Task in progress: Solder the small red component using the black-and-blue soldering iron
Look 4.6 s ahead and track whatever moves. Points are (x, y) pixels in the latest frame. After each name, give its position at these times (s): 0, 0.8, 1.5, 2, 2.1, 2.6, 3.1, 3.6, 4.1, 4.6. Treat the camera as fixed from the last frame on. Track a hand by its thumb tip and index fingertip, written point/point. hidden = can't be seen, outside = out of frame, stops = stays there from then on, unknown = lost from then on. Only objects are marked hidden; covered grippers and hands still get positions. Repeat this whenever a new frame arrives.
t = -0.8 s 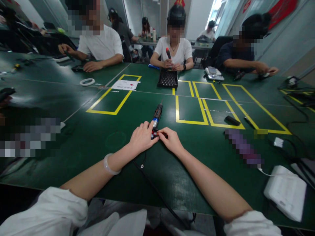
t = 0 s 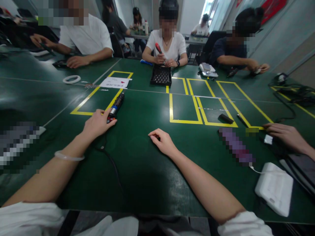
black-and-blue corded soldering iron: (116, 106) (99, 100) (95, 104) (93, 104) (92, 104) (98, 107) (134, 122) (143, 125) (133, 118) (97, 106)
small red component: (109, 120) (128, 129) (147, 139) (144, 140) (144, 140) (143, 139) (146, 137) (144, 139) hidden hidden
left hand: (117, 120)/(110, 110) (99, 110)/(92, 111) (148, 138)/(153, 131) (102, 116)/(93, 108) (99, 116)/(91, 110) (108, 120)/(100, 112) (140, 138)/(137, 125) (148, 142)/(145, 128) (133, 132)/(130, 119) (100, 118)/(93, 110)
right hand: (151, 137)/(149, 137) (151, 136)/(148, 136) (147, 142)/(146, 139) (146, 142)/(146, 140) (146, 143)/(146, 140) (146, 141)/(146, 139) (148, 139)/(149, 136) stops

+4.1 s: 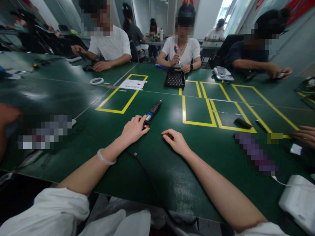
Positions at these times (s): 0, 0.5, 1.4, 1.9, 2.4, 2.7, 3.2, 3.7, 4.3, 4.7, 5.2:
black-and-blue corded soldering iron: (152, 114) (121, 102) (119, 105) (119, 105) (119, 103) (123, 104) (156, 118) (163, 121) (164, 121) (165, 121) (163, 117)
small red component: hidden hidden (160, 136) (159, 137) (159, 136) (159, 136) (161, 133) (161, 134) (161, 134) (161, 134) (155, 131)
left hand: (148, 128)/(146, 116) (120, 114)/(115, 106) (160, 134)/(164, 132) (159, 133)/(162, 129) (119, 116)/(113, 109) (125, 119)/(120, 110) (153, 134)/(152, 124) (158, 139)/(158, 128) (162, 140)/(160, 127) (162, 139)/(160, 126) (157, 133)/(156, 121)

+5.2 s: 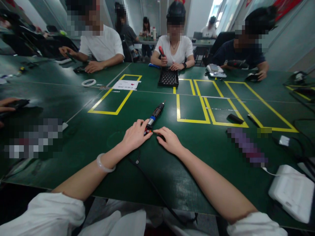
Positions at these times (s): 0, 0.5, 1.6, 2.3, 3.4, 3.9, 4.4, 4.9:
black-and-blue corded soldering iron: (155, 117) (120, 106) (110, 105) (110, 105) (122, 108) (155, 120) stops
small red component: (149, 131) hidden (155, 135) (157, 132) (155, 133) (157, 132) (156, 133) (150, 133)
left hand: (151, 132)/(149, 120) (119, 116)/(115, 108) (157, 132)/(161, 122) (158, 135)/(158, 132) (125, 122)/(119, 113) (154, 138)/(152, 126) (155, 137)/(153, 125) (153, 134)/(151, 122)
right hand: (158, 137)/(153, 133) (158, 137)/(155, 136) (155, 138)/(154, 134) (159, 131)/(159, 133) (157, 135)/(157, 134) (159, 135)/(159, 133) (158, 135)/(158, 134) (157, 139)/(154, 134)

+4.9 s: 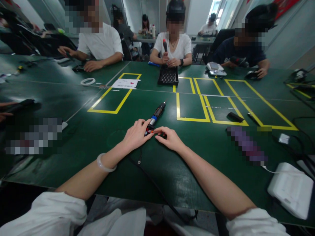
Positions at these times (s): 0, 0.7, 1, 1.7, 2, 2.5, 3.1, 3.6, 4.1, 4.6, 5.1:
black-and-blue corded soldering iron: (156, 117) (120, 104) (115, 101) (111, 104) (111, 104) (111, 104) (111, 104) (113, 103) (138, 111) (161, 122) (161, 121)
small red component: (150, 132) hidden hidden (154, 132) (156, 135) (157, 133) (157, 131) (155, 132) (156, 131) (159, 134) (158, 133)
left hand: (153, 133)/(151, 120) (120, 114)/(115, 107) (116, 111)/(109, 105) (157, 127)/(159, 127) (158, 131)/(162, 127) (157, 134)/(159, 130) (134, 114)/(131, 106) (116, 114)/(110, 107) (138, 126)/(134, 116) (156, 138)/(157, 127) (156, 139)/(156, 126)
right hand: (157, 137)/(154, 133) (157, 136)/(155, 135) (157, 135)/(155, 135) (156, 136)/(155, 129) (155, 138)/(155, 133) (158, 130)/(160, 134) (157, 133)/(159, 131) (156, 134)/(158, 131) (158, 133)/(160, 131) (158, 135)/(160, 134) (159, 136)/(160, 134)

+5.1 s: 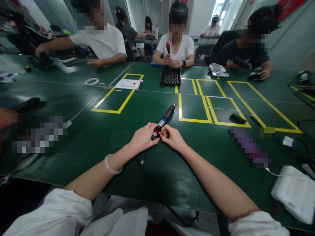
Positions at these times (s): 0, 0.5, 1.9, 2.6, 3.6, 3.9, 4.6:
black-and-blue corded soldering iron: (163, 121) (165, 120) (122, 100) (120, 102) (120, 102) (118, 103) (139, 110)
left hand: (158, 139)/(158, 126) (161, 135)/(160, 123) (124, 107)/(122, 108) (160, 129)/(164, 125) (127, 110)/(117, 100) (119, 114)/(111, 107) (139, 126)/(135, 115)

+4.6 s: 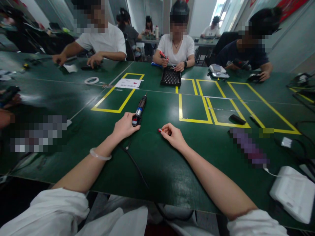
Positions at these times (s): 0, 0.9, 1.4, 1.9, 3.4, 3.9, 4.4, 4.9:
black-and-blue corded soldering iron: (140, 110) (162, 121) (161, 118) (124, 104) (114, 104) stops
left hand: (140, 126)/(135, 115) (158, 138)/(158, 125) (156, 133)/(156, 121) (125, 114)/(119, 106) (160, 135)/(161, 130) (159, 134)/(160, 130) (154, 126)/(155, 123) (119, 115)/(112, 107)

